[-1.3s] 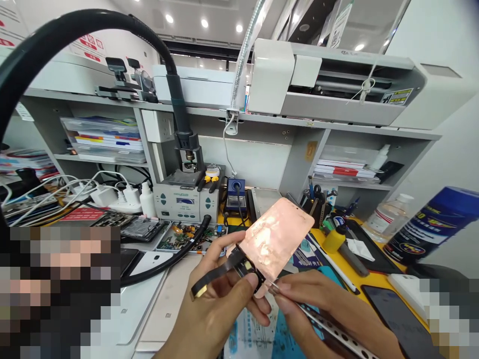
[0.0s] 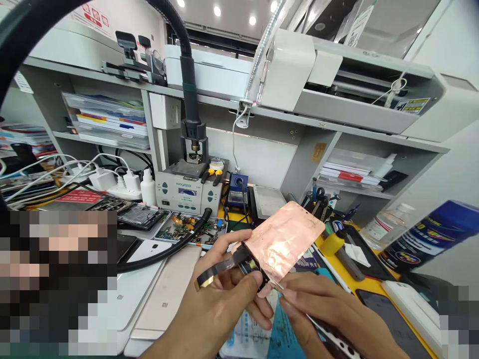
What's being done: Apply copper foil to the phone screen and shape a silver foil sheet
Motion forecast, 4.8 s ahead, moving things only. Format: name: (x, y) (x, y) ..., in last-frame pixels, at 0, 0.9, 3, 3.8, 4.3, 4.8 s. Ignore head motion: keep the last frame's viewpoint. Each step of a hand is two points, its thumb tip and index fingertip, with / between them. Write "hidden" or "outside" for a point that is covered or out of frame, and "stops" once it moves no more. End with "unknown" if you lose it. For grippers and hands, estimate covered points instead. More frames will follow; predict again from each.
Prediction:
copper-backed phone screen with flex cable: (283, 245) (281, 249) (282, 229) (287, 240) (282, 243) (280, 256)
metal tweezers: (320, 325) (305, 324) (351, 304) (349, 298) (349, 295) (353, 297)
left hand: (270, 269)/(253, 238) (266, 267)/(256, 240) (267, 264)/(243, 226) (291, 289)/(273, 275) (292, 291)/(287, 285) (301, 291)/(303, 301)
right hand: (290, 297)/(287, 303) (289, 303)/(281, 306) (320, 265)/(302, 270) (290, 277)/(280, 300) (291, 281)/(285, 303) (291, 282)/(286, 310)

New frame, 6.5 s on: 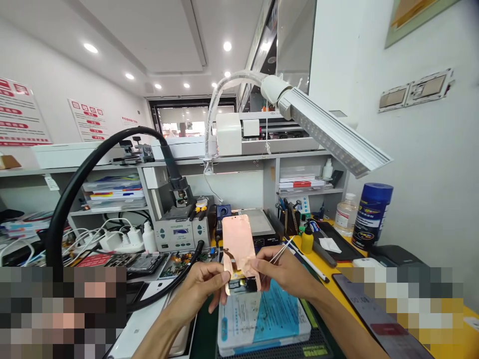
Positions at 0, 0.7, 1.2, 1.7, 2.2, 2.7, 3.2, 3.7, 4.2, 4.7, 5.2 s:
copper-backed phone screen with flex cable: (240, 251) (222, 235) (220, 234) (226, 239) (232, 244) (242, 246) (243, 249) (246, 250) (250, 256) (249, 256) (247, 266)
metal tweezers: (278, 253) (280, 228) (267, 247) (266, 259) (264, 261) hidden hidden hidden hidden hidden hidden
left hand: (233, 272)/(228, 292) (216, 250)/(216, 267) (221, 253)/(221, 266) (225, 255)/(224, 270) (229, 257)/(228, 275) (237, 266)/(238, 283) (237, 270)/(237, 288) (239, 272)/(238, 291) (240, 276)/(237, 296) (242, 275)/(236, 294) (241, 275)/(237, 290)
right hand: (250, 261)/(256, 273) (263, 238)/(271, 264) (269, 257)/(271, 252) (266, 265)/(266, 258) (260, 258)/(261, 256) (235, 273)/(239, 276) (238, 268)/(249, 284) (238, 278)/(250, 282) (241, 273)/(252, 281) (240, 273)/(247, 280) (238, 280)/(253, 290)

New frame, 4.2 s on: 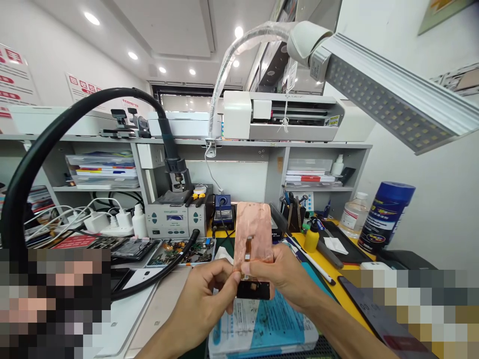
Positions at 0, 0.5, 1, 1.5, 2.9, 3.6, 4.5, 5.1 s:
copper-backed phone screen with flex cable: (254, 249) (253, 249) (250, 261) (247, 267) (240, 245) (238, 242) (235, 241) (235, 245)
left hand: (241, 272)/(236, 295) (243, 272)/(235, 293) (243, 271)/(237, 288) (234, 262)/(231, 284) (240, 267)/(240, 266) (242, 266)/(241, 266) (237, 265)/(238, 272) (235, 266)/(241, 272)
right hand: (243, 269)/(255, 279) (242, 268)/(249, 277) (239, 277)/(256, 290) (237, 279)/(238, 295) (237, 272)/(248, 278) (236, 276)/(228, 276) (234, 273)/(227, 274) (237, 279)/(233, 279)

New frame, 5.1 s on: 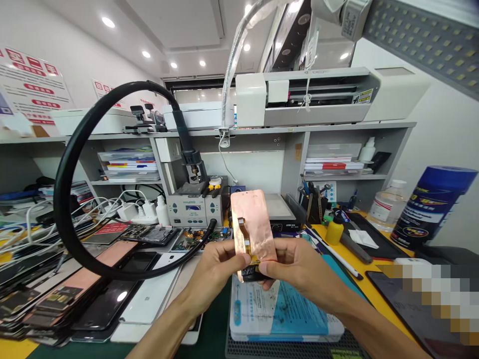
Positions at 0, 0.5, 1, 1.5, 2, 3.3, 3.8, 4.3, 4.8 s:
left hand: (254, 254)/(260, 261) (257, 258)/(261, 261) (262, 260)/(258, 268) (256, 252)/(255, 263) (258, 253)/(255, 265) (259, 255)/(263, 259) (251, 244)/(260, 250) (257, 254)/(259, 261) (259, 255)/(260, 262)
right hand: (256, 267)/(252, 267) (256, 271)/(259, 275) (256, 271)/(259, 274) (257, 268)/(267, 270) (257, 262)/(268, 273) (254, 260)/(264, 275) (258, 258)/(253, 262) (258, 260)/(258, 271) (259, 266)/(258, 275)

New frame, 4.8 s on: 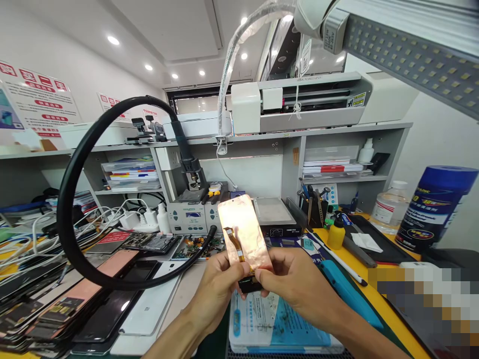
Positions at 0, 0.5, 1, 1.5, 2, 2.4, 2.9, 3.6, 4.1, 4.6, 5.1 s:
copper-backed phone screen with flex cable: (244, 240) (245, 241) (239, 243) (241, 241) (250, 233) (250, 231) (255, 233) (247, 225) (242, 223) (237, 227) (238, 229)
left hand: (255, 262)/(257, 270) (255, 262)/(260, 272) (253, 273)/(260, 272) (254, 270)/(253, 280) (254, 261)/(260, 263) (251, 257)/(253, 264) (254, 258)/(258, 267) (250, 254)/(252, 259) (254, 260)/(254, 270) (256, 261)/(255, 270) (249, 254)/(253, 273)
right hand: (256, 274)/(255, 283) (255, 273)/(258, 284) (253, 275)/(260, 287) (256, 276)/(261, 289) (254, 262)/(246, 267) (252, 267)/(245, 264) (257, 266)/(258, 278) (260, 268)/(262, 273) (259, 269)/(263, 276) (256, 269)/(255, 283) (255, 269)/(246, 270)

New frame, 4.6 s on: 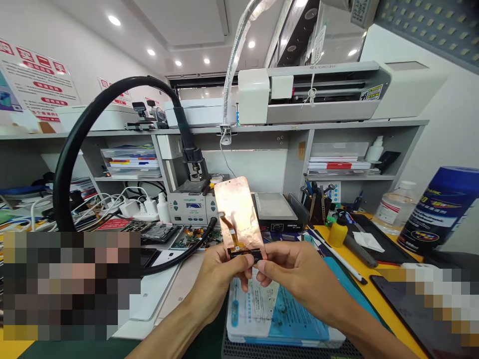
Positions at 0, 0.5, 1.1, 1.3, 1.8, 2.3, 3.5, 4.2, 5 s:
copper-backed phone screen with flex cable: (239, 219) (240, 221) (241, 219) (246, 210) (248, 207) (249, 214) (260, 221) (267, 221) (268, 264)
left hand: (258, 255)/(256, 264) (251, 247)/(254, 267) (237, 240)/(250, 260) (240, 246)/(243, 260) (250, 250)/(243, 262) (249, 241)/(255, 264) (253, 248)/(256, 261) (253, 252)/(257, 249) (261, 257)/(258, 276)
right hand: (257, 263)/(256, 277) (256, 262)/(247, 263) (259, 258)/(249, 254) (262, 250)/(256, 247) (262, 252)/(261, 255) (272, 244)/(261, 246) (270, 236)/(266, 246) (283, 218)/(271, 226) (276, 236)/(283, 254)

